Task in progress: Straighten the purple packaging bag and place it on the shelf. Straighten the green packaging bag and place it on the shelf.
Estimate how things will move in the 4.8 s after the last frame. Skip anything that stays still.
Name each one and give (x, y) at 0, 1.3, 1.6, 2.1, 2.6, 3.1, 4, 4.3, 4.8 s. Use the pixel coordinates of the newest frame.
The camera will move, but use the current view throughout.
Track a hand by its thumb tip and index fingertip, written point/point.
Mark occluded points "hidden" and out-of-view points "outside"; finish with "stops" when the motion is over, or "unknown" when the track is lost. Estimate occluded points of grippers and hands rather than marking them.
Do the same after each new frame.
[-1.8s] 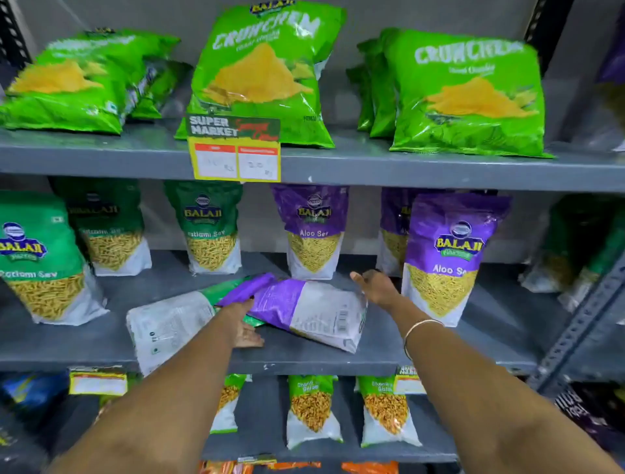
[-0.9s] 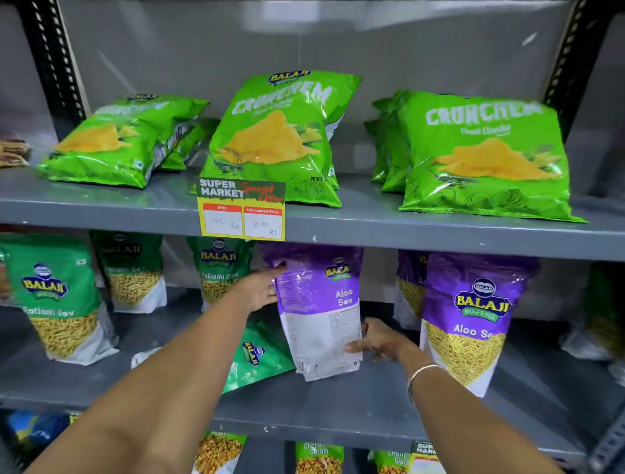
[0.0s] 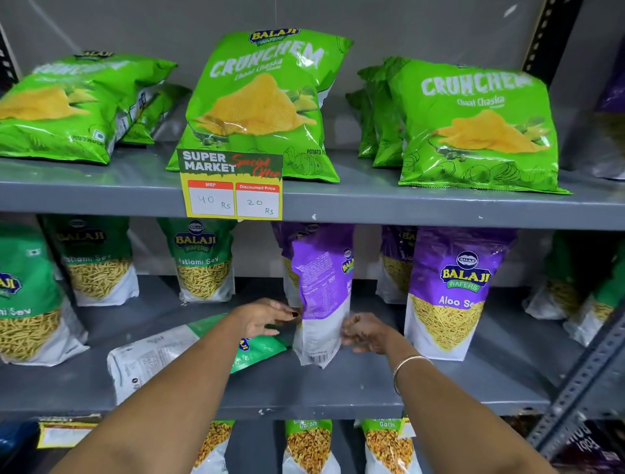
green Ratlami Sev bag: (186, 354) (186, 354) (198, 358) (177, 364) (154, 307) (179, 287) (178, 297) (174, 293) (176, 288)
left hand: (292, 324)/(298, 318) (310, 321)/(294, 302) (249, 314)/(240, 312) (156, 337)/(154, 354) (136, 346)/(146, 332) (174, 339)/(172, 312) (165, 325)/(168, 311) (160, 312)/(159, 311) (164, 323)/(148, 314)
right hand: (342, 334)/(342, 330) (347, 322)/(349, 310) (346, 351)/(347, 358) (244, 342)/(247, 341) (201, 267)/(217, 258) (212, 277)/(224, 266) (163, 346)/(210, 316) (167, 340)/(199, 311) (181, 328)/(197, 302)

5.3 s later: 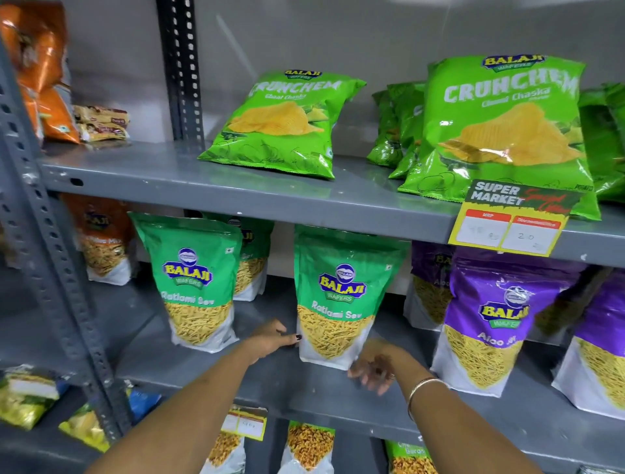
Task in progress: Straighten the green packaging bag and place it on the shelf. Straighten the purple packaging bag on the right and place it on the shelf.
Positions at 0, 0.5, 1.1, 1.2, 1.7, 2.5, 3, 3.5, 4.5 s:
green Ratlami Sev bag: (340, 298) (340, 298) (340, 298) (340, 298) (340, 298) (340, 298) (339, 306) (336, 327) (329, 335)
green Ratlami Sev bag: (191, 282) (200, 283) (198, 298) (195, 301) (191, 306) (175, 306) stops
left hand: (293, 336)/(283, 335) (177, 334)/(169, 312) (172, 354)/(175, 339) (167, 359)/(172, 340) (164, 362)/(169, 338) (302, 352)/(290, 326) (320, 359)/(303, 334) (314, 380)/(303, 350) (435, 400)/(418, 399)
right hand: (346, 377)/(351, 378) (209, 330)/(243, 308) (189, 350)/(219, 329) (186, 355)/(215, 336) (184, 357)/(212, 337) (342, 346)/(387, 332) (346, 365)/(355, 336) (344, 389)/(359, 354) (485, 382)/(521, 372)

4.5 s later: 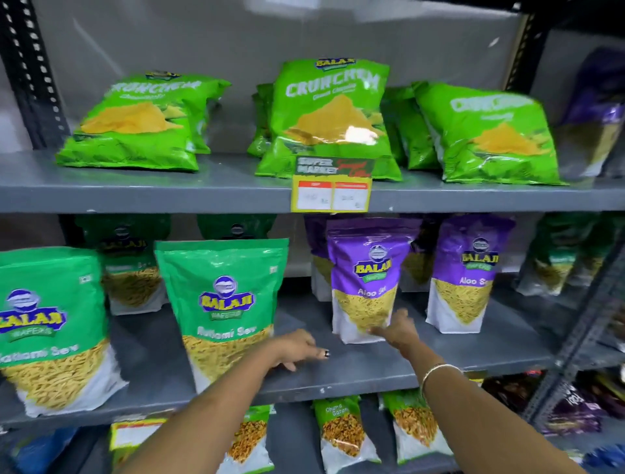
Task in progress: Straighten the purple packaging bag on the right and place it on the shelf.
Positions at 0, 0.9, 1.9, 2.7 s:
purple Aloo Sev bag: (369, 281) (371, 300) (361, 302) (361, 302)
purple Aloo Sev bag: (467, 274) (467, 274) (462, 272) (497, 295)
left hand: (324, 353)/(314, 357) (380, 346)/(346, 331) (457, 307)/(422, 293) (495, 331)/(473, 322)
right hand: (366, 329)/(395, 315) (390, 344)/(400, 330) (478, 303)/(482, 292) (518, 335)/(509, 318)

